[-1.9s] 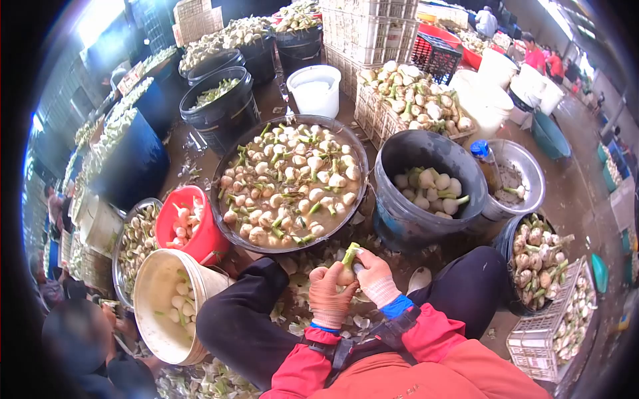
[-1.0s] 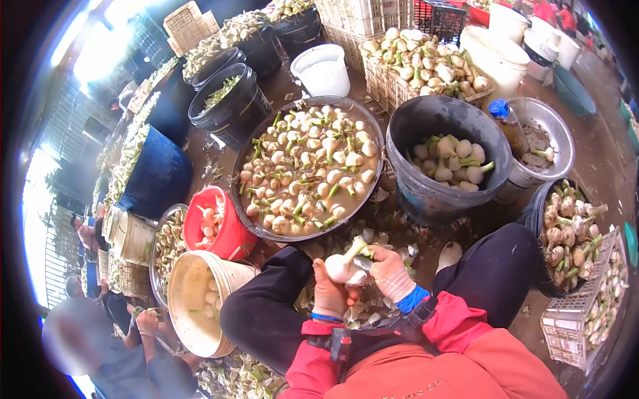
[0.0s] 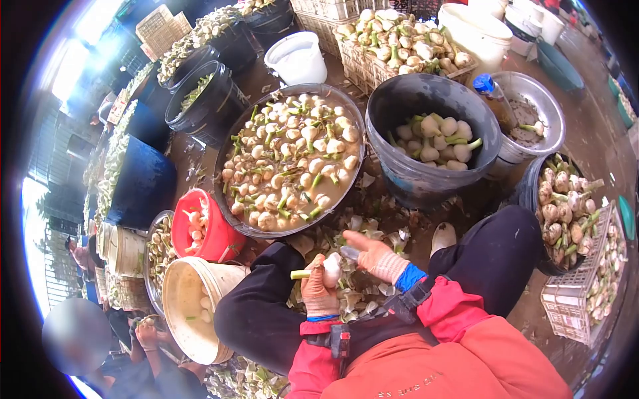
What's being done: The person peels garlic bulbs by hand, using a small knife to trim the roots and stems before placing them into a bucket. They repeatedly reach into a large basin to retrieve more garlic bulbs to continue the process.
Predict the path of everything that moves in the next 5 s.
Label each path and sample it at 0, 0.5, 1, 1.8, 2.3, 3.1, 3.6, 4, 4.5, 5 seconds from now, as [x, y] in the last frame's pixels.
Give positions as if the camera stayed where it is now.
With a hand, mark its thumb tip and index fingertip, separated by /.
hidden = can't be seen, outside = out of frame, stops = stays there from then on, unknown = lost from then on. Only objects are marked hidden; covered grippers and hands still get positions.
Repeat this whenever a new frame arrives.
small knife: [350, 253] [376, 223] [357, 244] [362, 247] [364, 234] [358, 256] [357, 248] [357, 246] [387, 224] [358, 241]
garlic bulb with green stem: [330, 269] [318, 263] [342, 254] hidden hidden hidden hidden hidden hidden hidden
small garlic bulb with green stem: hidden hidden hidden hidden [343, 236] [346, 262] [343, 258] [336, 250] [336, 261] [334, 256]
left hand: [317, 265]/[320, 259] [300, 263]/[316, 255] [325, 249]/[333, 240] [335, 172]/[337, 165] [353, 243]/[346, 224] [358, 266]/[336, 241] [359, 264]/[328, 238] [315, 255]/[325, 250] [319, 261]/[325, 249] [317, 262]/[323, 254]
right hand: [349, 255]/[344, 233] [374, 216]/[369, 206] [358, 246]/[350, 238] [366, 247]/[360, 239] [371, 237]/[363, 217] [351, 253]/[346, 238] [357, 248]/[350, 230] [362, 251]/[352, 236] [383, 227]/[382, 209] [359, 247]/[351, 229]

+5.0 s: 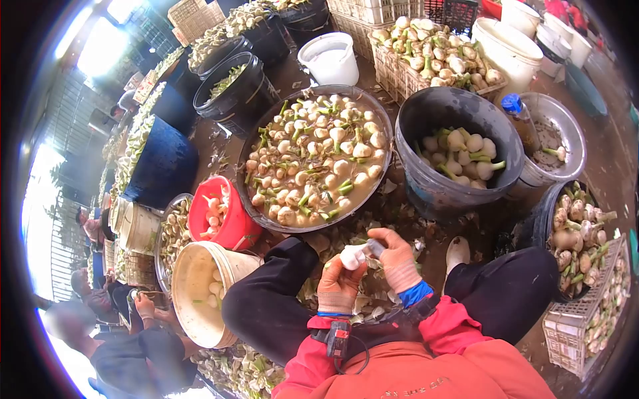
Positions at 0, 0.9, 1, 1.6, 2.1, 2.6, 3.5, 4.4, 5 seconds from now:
small knife: [375, 246] [384, 249] [382, 252] [371, 264] [369, 264] [367, 264] [371, 261] [356, 229] [383, 227]
small garlic bulb with green stem: [350, 257] [243, 263] [200, 276] hidden hidden hidden hidden hidden hidden
left hand: [334, 262]/[340, 254] [237, 279]/[230, 268] [196, 288]/[190, 277] [209, 207]/[211, 196] [186, 201]/[186, 191] [190, 247]/[179, 224] [212, 202]/[212, 204] [350, 252]/[349, 243] [367, 256]/[360, 245]
right hand: [376, 252]/[370, 234] [385, 250]/[381, 240] [383, 252]/[379, 242] [367, 264]/[367, 262] [367, 263]/[367, 261] [366, 273]/[370, 274] [366, 259]/[371, 264] [350, 231]/[346, 226] [365, 245]/[355, 238]

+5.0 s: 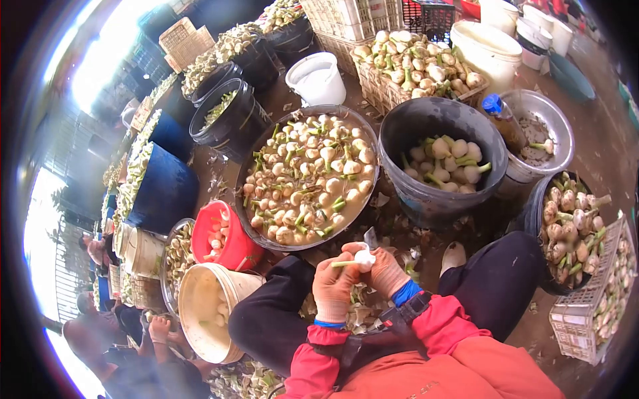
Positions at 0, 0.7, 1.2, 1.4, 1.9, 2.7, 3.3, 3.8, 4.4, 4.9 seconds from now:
small knife: [371, 239] [368, 276] [339, 251] [361, 272] [362, 280] [376, 247] [371, 265] [367, 270] stops
white garlic bulb with thin stem: [363, 260] [308, 248] [324, 253] [287, 244] hidden hidden hidden hidden hidden hidden
small garlic bulb with green stem: hidden hidden hidden hidden hidden [358, 254] [358, 267] [356, 275] [357, 273] [351, 267]
left hand: [356, 267]/[350, 257] [286, 258]/[290, 252] [307, 256]/[312, 253] [275, 247]/[282, 241] [306, 219]/[300, 216] [353, 266]/[346, 257] [363, 281]/[347, 256] [365, 284]/[341, 254] [349, 274]/[356, 262] [349, 271]/[346, 261]
right hand: [354, 257]/[346, 252] [371, 274]/[369, 270] [338, 253]/[331, 240] [365, 271]/[361, 266] [363, 280]/[358, 274] [373, 248]/[369, 237] [368, 266]/[362, 253] [361, 268]/[359, 252] stops

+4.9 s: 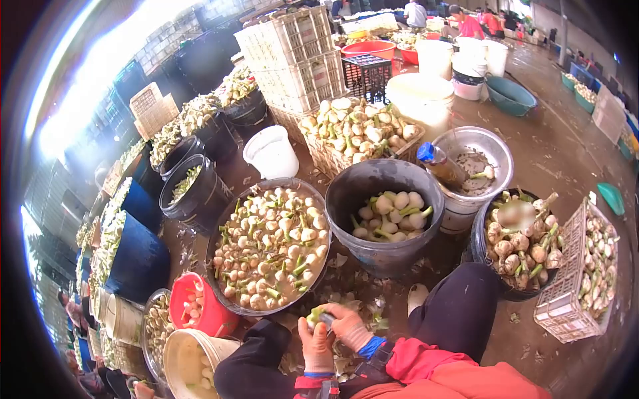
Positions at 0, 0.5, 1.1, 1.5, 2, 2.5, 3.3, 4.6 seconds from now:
small knife: [327, 318] [351, 296] [320, 331] [311, 326] [312, 296] [323, 330] [323, 300] [325, 322]
small garlic bulb with green stem: [315, 320] [310, 337] [295, 332] [296, 325] [278, 318] hidden hidden hidden
large garlic bulb with green stem: hidden hidden hidden hidden hidden hidden [286, 301] [302, 329]
left hand: [313, 323]/[310, 316] [301, 334]/[301, 326] [274, 329]/[290, 323] [260, 322]/[276, 318] [261, 312]/[278, 308] [257, 291]/[251, 288] [280, 305]/[283, 295] [278, 328]/[301, 322]
right hand: [325, 319]/[320, 310] [352, 301]/[347, 287] [323, 329]/[314, 318] [310, 329]/[305, 322] [309, 293]/[304, 295] [323, 332]/[322, 327] [324, 299]/[317, 289] [322, 321]/[312, 308]

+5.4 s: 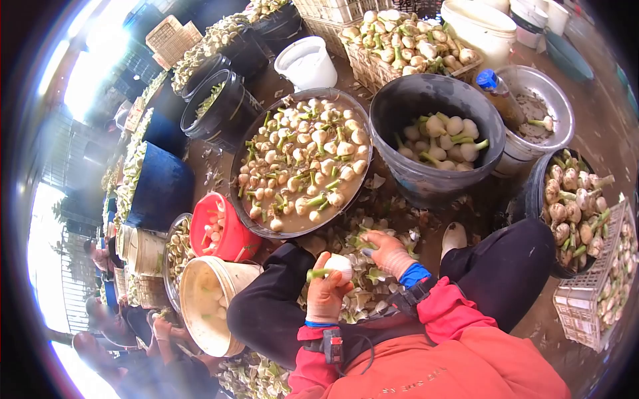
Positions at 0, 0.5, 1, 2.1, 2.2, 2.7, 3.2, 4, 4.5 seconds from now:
small knife: [368, 251] [358, 259] [360, 246] [349, 264] [353, 262] [355, 262] [371, 240] [414, 207] [340, 292]
large garlic bulb with green stem: [337, 269] [348, 272] [343, 261] [335, 267] [338, 268] [337, 266] [345, 276] [324, 261] [326, 259]
left hand: [338, 275]/[327, 256] [358, 277]/[335, 256] [353, 269]/[323, 248] [339, 270]/[324, 257] [345, 271]/[329, 259] [345, 270]/[326, 255] [336, 289]/[337, 254] [308, 268]/[315, 256] [315, 263]/[325, 257]
right hand: [368, 249]/[361, 235] [359, 257]/[347, 245] [358, 249]/[348, 238] [352, 263]/[343, 244] [353, 262]/[345, 244] [355, 262]/[345, 240] [372, 246]/[364, 226] [425, 193]/[414, 191] [339, 291]/[330, 283]

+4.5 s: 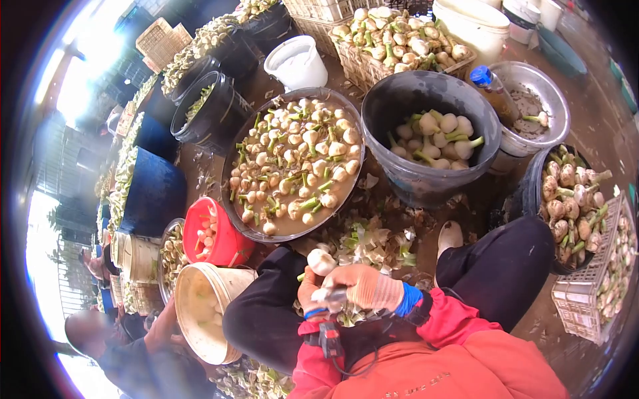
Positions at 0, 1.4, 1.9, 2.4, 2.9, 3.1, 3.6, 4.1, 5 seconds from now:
small knife: [335, 297] [350, 257] [359, 231] [363, 244] [359, 253] [360, 252] [353, 259] [345, 271] [337, 286]
large garlic bulb with green stem: [321, 262] [460, 157] stops
garlic bulb with thick green stem: hidden hidden [316, 202] [349, 250] [344, 265] [336, 264] [331, 267] [324, 271] [323, 277]
left hand: [310, 267]/[320, 261] [304, 208]/[302, 204] [321, 201]/[317, 189] [358, 267]/[342, 241] [334, 275]/[339, 255] [311, 268]/[338, 255] [309, 269]/[329, 256] [303, 267]/[319, 260] [310, 271]/[306, 264]
right hand: [335, 296]/[325, 288] [353, 258]/[347, 249] [356, 229]/[353, 218] [361, 244]/[357, 224] [356, 254]/[348, 239] [357, 254]/[346, 244] [349, 257]/[341, 243] [337, 270]/[332, 259] [337, 284]/[334, 254]

